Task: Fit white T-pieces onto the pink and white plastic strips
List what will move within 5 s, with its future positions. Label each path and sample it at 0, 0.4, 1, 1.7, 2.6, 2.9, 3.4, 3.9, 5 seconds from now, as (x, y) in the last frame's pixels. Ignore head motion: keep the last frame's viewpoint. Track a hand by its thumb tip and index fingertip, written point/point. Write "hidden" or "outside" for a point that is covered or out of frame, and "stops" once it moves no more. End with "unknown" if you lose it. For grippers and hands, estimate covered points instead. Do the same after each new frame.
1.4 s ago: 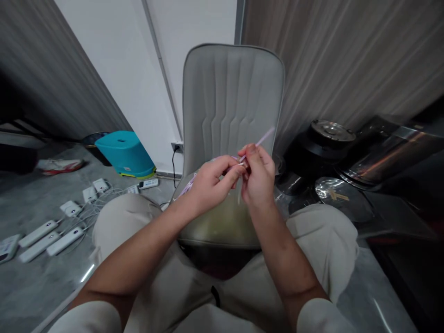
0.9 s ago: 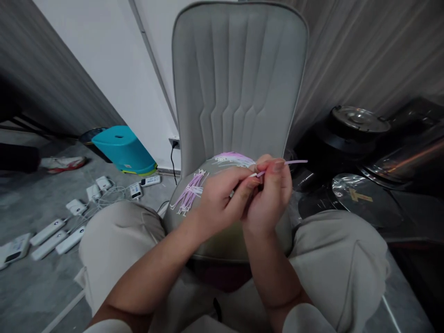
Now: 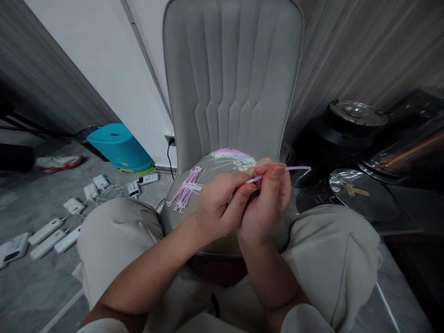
short pink plastic strip: (281, 169) (281, 170) (284, 171) (282, 174) (291, 178) (294, 175) (284, 180) (285, 174) (294, 175)
white and pink strips joined by a T-piece: (241, 186) (245, 181) (239, 178) (242, 184) (246, 196) (237, 188) (237, 169) (238, 166) (230, 177)
left hand: (255, 186)/(258, 192) (250, 184)/(256, 186) (244, 184)/(249, 183) (246, 185)/(253, 187) (248, 189)/(250, 196) (230, 172)/(244, 179) (238, 173)/(251, 160) (239, 166)/(240, 179) (231, 166)/(237, 174)
right hand: (274, 161)/(257, 179) (267, 161)/(252, 179) (270, 163)/(251, 178) (254, 169)/(245, 182) (259, 164)/(254, 192) (273, 154)/(257, 185) (254, 158)/(240, 179) (259, 152)/(247, 179) (283, 153)/(259, 185)

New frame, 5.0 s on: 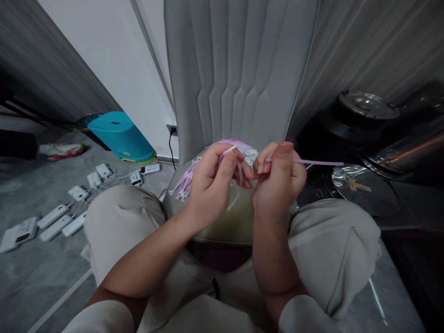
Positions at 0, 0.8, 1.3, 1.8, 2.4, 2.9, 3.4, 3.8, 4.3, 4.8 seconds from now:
short pink plastic strip: (303, 162) (292, 165) (289, 175) (292, 179) (296, 184) (295, 183) (296, 181) stops
white and pink strips joined by a T-piece: (237, 162) (244, 166) (244, 171) (247, 174) stops
left hand: (238, 150)/(243, 160) (246, 169)/(250, 181) (248, 172)/(249, 186) (247, 175)/(251, 189) (246, 177)/(251, 190) (246, 177)/(252, 189) (246, 177)/(254, 189) (247, 178)/(255, 187) (246, 181)/(255, 188) (250, 180)/(259, 188)
right hand: (294, 138)/(265, 173) (261, 145)/(252, 175) (260, 153)/(252, 182) unknown

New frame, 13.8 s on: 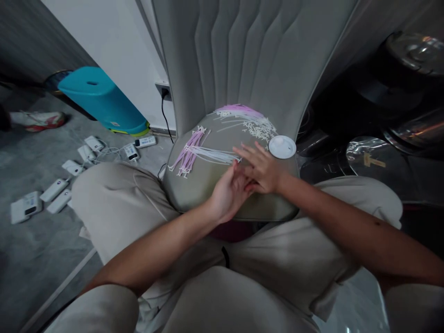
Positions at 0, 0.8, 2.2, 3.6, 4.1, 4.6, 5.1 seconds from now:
left hand: (242, 161)/(266, 162) (233, 181)/(230, 182) (235, 174)/(235, 173) (162, 179)/(165, 180) (222, 136)/(223, 135) (224, 121)/(223, 119) (225, 117)/(223, 118)
right hand: (241, 190)/(228, 162) (252, 162)/(249, 165) (244, 179)/(248, 180) (334, 207)/(325, 210) (251, 149)/(255, 157) (258, 134)/(256, 136) (245, 130)/(243, 130)

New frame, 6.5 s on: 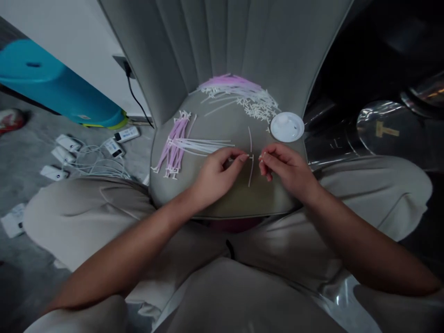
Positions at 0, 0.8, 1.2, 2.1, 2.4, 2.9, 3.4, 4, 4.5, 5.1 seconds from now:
small white T-piece: (262, 159) (250, 165) stops
tiny white plastic connector: (248, 156) (246, 165) (246, 167) (246, 168) (247, 168) (245, 168) (245, 167) (245, 168) (244, 168) (247, 165)
left hand: (245, 156)/(248, 161) (244, 164)/(247, 170) (244, 164)/(244, 173) (245, 166)/(243, 174) (245, 167)/(243, 174) (243, 167)/(242, 175) (244, 166)/(241, 174) (243, 167)/(241, 174) (242, 167)/(241, 174) (244, 166)/(244, 168)
right hand: (256, 153)/(261, 159) (250, 163)/(250, 170) (249, 162)/(250, 171) (248, 163)/(251, 171) (247, 163)/(250, 170) (246, 163)/(249, 170) (246, 163)/(248, 170) (245, 162)/(248, 169) (244, 163)/(247, 170) (247, 159)/(250, 168)

